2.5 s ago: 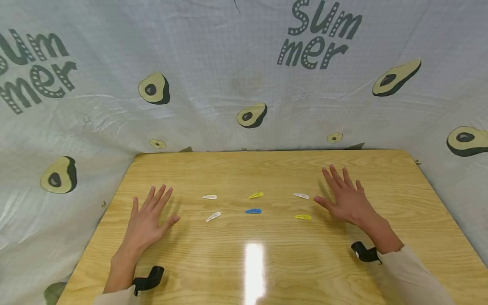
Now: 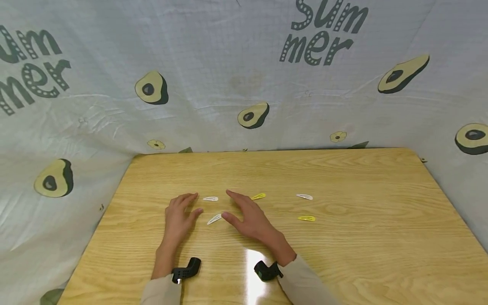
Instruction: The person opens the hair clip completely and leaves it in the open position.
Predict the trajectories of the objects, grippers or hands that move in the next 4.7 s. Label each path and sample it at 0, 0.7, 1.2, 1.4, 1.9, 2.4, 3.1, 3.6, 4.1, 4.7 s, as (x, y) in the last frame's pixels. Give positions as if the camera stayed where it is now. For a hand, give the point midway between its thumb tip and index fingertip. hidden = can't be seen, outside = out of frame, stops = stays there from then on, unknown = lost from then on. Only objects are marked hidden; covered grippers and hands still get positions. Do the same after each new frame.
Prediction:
white snap hair clip: (211, 198) (212, 198) (210, 200) (213, 202) (219, 203) (217, 203) (217, 201) (218, 200) (229, 203) (261, 226)
left hand: (197, 202) (207, 199) (207, 201) (211, 202) (212, 202) (207, 205) (208, 202) (209, 202) (219, 205) (251, 226)
right hand: (222, 202) (215, 202) (218, 201) (218, 200) (217, 202) (215, 201) (216, 199) (218, 198) (229, 202) (261, 224)

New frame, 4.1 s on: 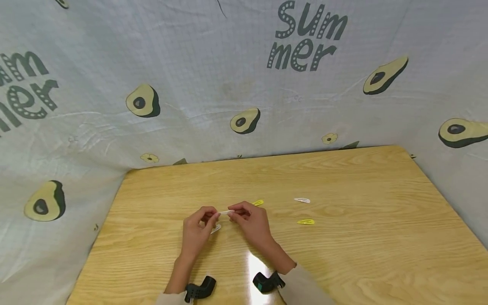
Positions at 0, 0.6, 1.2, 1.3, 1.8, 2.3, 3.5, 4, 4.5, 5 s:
white snap hair clip: (226, 212) (260, 232) (268, 238) (268, 238) (268, 238) (268, 237) (268, 233) (259, 223) (240, 216) (229, 214)
left hand: (216, 215) (250, 234) (256, 241) (257, 240) (257, 240) (257, 240) (259, 235) (249, 228) (230, 220) (219, 217)
right hand: (226, 211) (259, 230) (267, 238) (267, 238) (268, 237) (268, 237) (269, 232) (261, 225) (242, 216) (232, 213)

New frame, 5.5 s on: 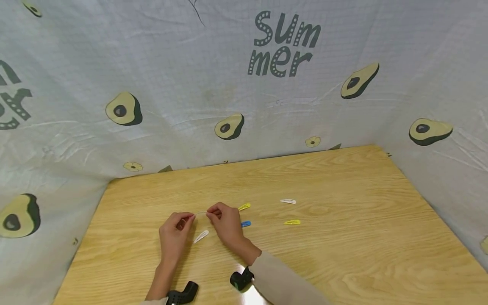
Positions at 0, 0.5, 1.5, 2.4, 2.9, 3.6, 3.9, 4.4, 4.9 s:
left hand: (191, 216) (188, 216) (189, 217) (187, 213) (183, 213) (187, 227) (192, 236) (195, 245) (195, 246)
right hand: (204, 212) (200, 211) (200, 210) (200, 207) (201, 206) (200, 223) (198, 232) (199, 239) (201, 242)

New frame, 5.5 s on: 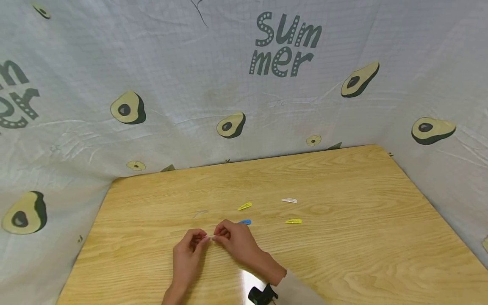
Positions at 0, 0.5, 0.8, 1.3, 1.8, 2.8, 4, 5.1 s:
white snap hair clip: (210, 236) (230, 235) (242, 234) (247, 234) (248, 233) (250, 231) stops
left hand: (205, 237) (224, 236) (235, 234) (239, 234) stops
right hand: (210, 236) (230, 235) (242, 232) (247, 233) (249, 233) stops

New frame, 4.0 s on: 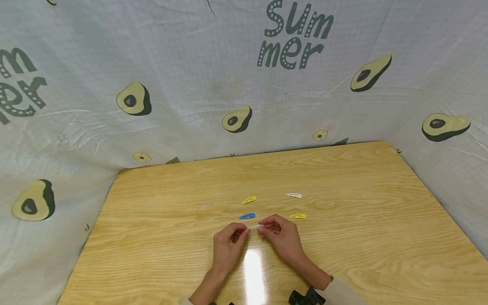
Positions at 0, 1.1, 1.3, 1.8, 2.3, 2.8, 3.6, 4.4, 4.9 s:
white snap hair clip: (255, 227) (254, 226) (251, 224) (235, 219) (215, 219) (206, 219) (204, 221) (201, 217) (201, 217)
left hand: (245, 230) (244, 229) (242, 227) (227, 222) (206, 222) (197, 223) (194, 225) (192, 221) (191, 222)
right hand: (255, 226) (254, 226) (252, 224) (236, 219) (217, 218) (209, 219) (207, 220) (204, 215) (204, 215)

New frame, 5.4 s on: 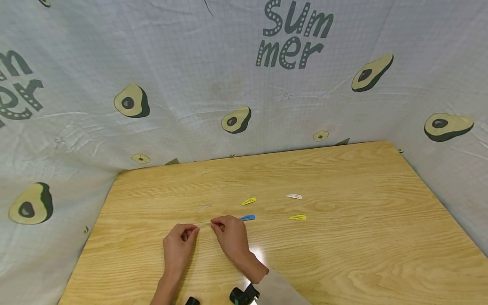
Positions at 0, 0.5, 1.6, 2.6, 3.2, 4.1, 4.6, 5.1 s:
blue snap hair clip: (248, 218) (248, 218) (248, 218) (249, 218) (249, 220) (257, 224) stops
left hand: (194, 229) (194, 228) (224, 222) (240, 221) (240, 221) (247, 227) stops
right hand: (207, 223) (209, 222) (242, 213) (246, 217) (247, 222) (254, 225) stops

